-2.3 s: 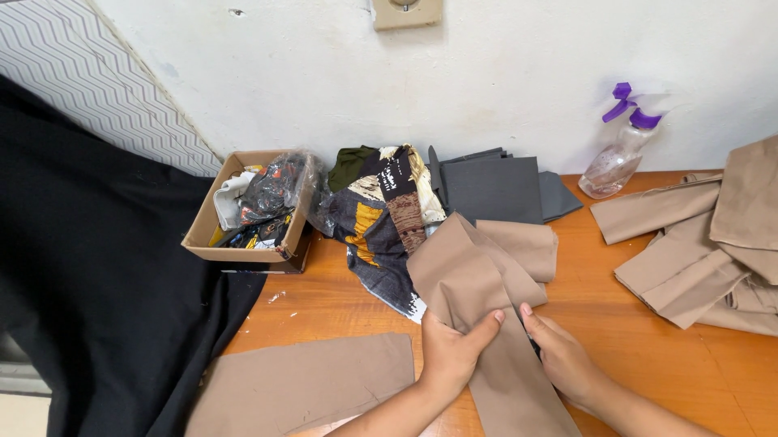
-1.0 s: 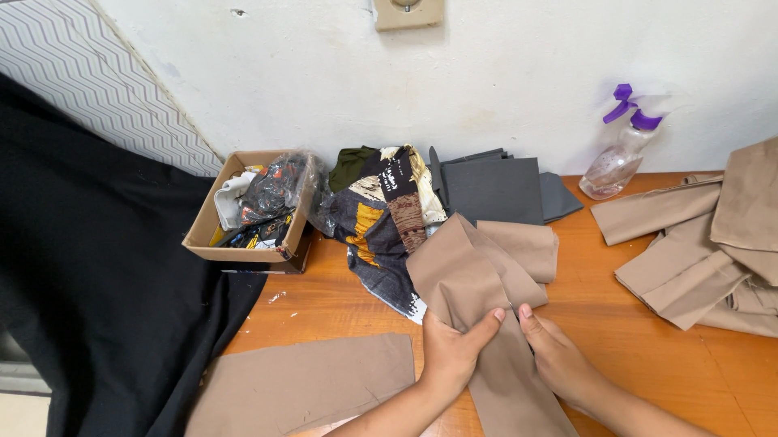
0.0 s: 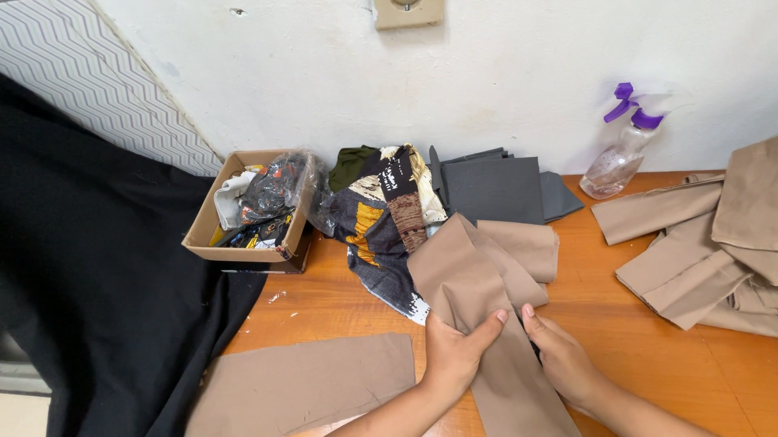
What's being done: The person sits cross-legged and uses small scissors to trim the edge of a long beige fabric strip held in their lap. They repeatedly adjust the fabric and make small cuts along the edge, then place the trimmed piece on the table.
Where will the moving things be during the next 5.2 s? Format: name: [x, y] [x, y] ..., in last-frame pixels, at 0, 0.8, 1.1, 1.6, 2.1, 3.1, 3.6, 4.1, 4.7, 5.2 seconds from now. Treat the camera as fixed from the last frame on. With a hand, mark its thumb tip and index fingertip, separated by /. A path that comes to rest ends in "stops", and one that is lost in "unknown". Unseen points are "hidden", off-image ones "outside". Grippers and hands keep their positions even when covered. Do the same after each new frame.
small black scissors: [531, 337] [533, 338] [532, 337] [530, 336] [530, 336] [525, 330] [538, 315] [545, 308] [541, 309] [537, 339]
left hand: [501, 309]/[485, 284] [503, 312]/[483, 286] [505, 313]/[485, 286] [501, 309]/[483, 283] [503, 310]/[487, 287] [504, 311]/[488, 289] [459, 296]/[469, 280] [467, 283]/[485, 268] [498, 312]/[495, 288] [500, 314]/[491, 292]
right hand: [527, 304]/[495, 329] [528, 302]/[498, 325] [527, 301]/[491, 326] [524, 301]/[486, 323] [524, 301]/[486, 329] [522, 301]/[483, 319] [509, 322]/[513, 317] [513, 321]/[517, 312] [516, 312]/[526, 323] [524, 307]/[498, 331]

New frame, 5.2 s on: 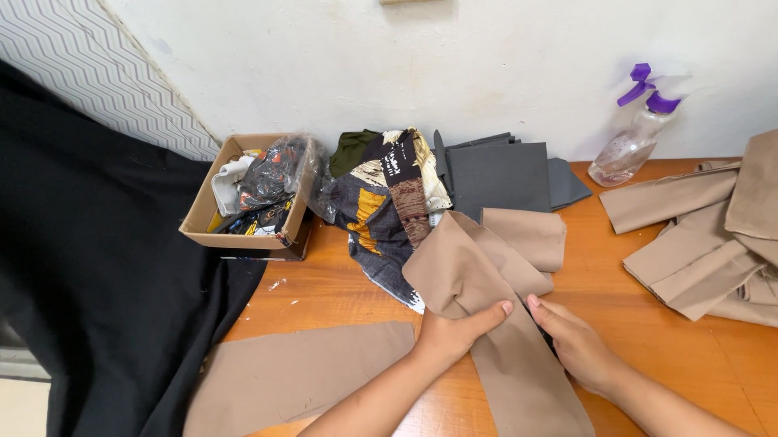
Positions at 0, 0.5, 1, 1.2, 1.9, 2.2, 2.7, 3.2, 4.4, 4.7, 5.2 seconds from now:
left hand: [506, 304]/[497, 282] [509, 305]/[499, 281] [509, 305]/[498, 285] [508, 305]/[492, 275] [506, 303]/[490, 271] [507, 304]/[488, 266] [507, 303]/[487, 269] [510, 306]/[495, 274] [521, 316]/[516, 290] [521, 318]/[512, 289] [522, 316]/[516, 297]

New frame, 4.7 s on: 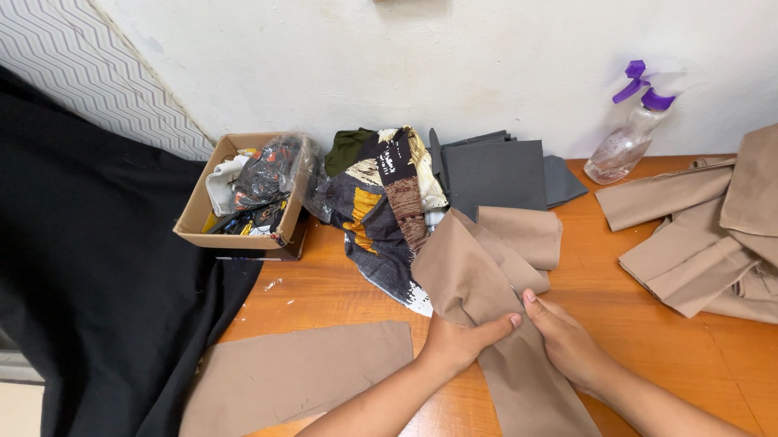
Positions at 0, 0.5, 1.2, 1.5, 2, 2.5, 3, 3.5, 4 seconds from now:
left hand: [516, 316]/[507, 287] [517, 315]/[511, 295] [507, 301]/[511, 291] [497, 297]/[500, 286] [506, 303]/[507, 290] [514, 312]/[509, 286] stops
right hand: [525, 287]/[496, 324] [526, 288]/[488, 316] [525, 287]/[495, 326] [527, 287]/[494, 306] [530, 288]/[492, 305] [532, 287]/[495, 303] [531, 287]/[493, 304] [530, 285]/[490, 300] [530, 285]/[509, 285]

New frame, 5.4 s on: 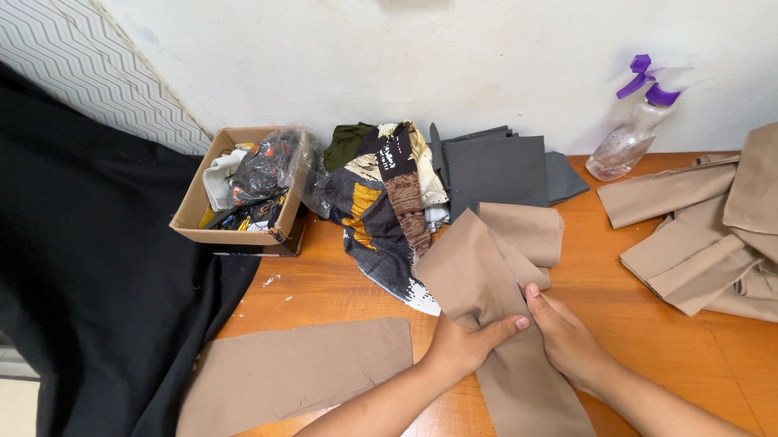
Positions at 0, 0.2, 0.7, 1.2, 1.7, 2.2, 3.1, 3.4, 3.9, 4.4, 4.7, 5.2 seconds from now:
small black scissors: [532, 316] [533, 316] [533, 316] [537, 319] [535, 319] [533, 317] [529, 291] [535, 303] [529, 305] [537, 327] stops
left hand: [521, 318]/[516, 289] [523, 318]/[517, 288] [522, 319]/[516, 286] [521, 317]/[514, 287] [522, 318]/[517, 286] [521, 318]/[517, 287] [514, 310]/[516, 281] [487, 289]/[492, 255] [500, 293]/[497, 275] [506, 298]/[498, 283] stops
right hand: [532, 284]/[517, 285] [532, 284]/[515, 282] [532, 282]/[519, 285] [532, 283]/[497, 296] [532, 283]/[514, 284] [530, 283]/[516, 283] [519, 293]/[493, 292] [509, 307]/[522, 320] [507, 310]/[522, 323] [525, 293]/[517, 327] [527, 290]/[532, 330] [526, 292]/[531, 333]

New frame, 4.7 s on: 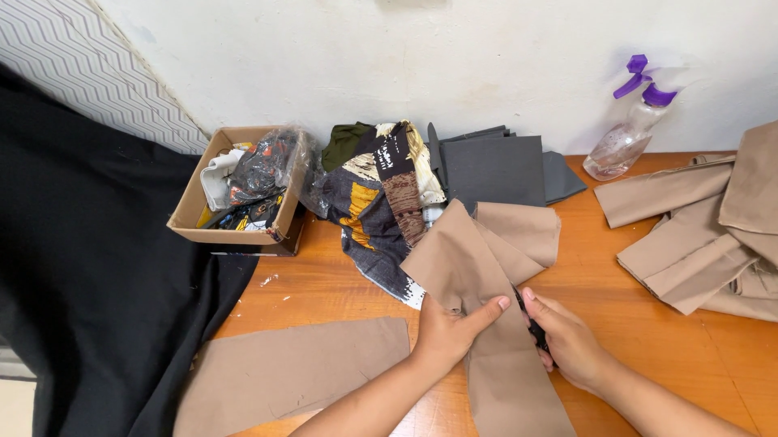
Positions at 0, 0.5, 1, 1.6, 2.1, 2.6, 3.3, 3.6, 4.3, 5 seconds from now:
left hand: [505, 298]/[495, 285] [504, 298]/[495, 279] [504, 297]/[494, 276] [504, 298]/[494, 277] [506, 297]/[492, 272] [505, 297]/[495, 275] [505, 297]/[491, 269] [503, 294]/[496, 274] [509, 303]/[503, 283] [510, 301]/[503, 278]
right hand: [524, 288]/[529, 329] [523, 291]/[528, 331] [522, 290]/[508, 326] [523, 288]/[495, 314] [522, 287]/[491, 308] [522, 286]/[488, 291] [521, 285]/[494, 288] [528, 284]/[531, 324] [522, 286]/[506, 322] [523, 282]/[481, 296]

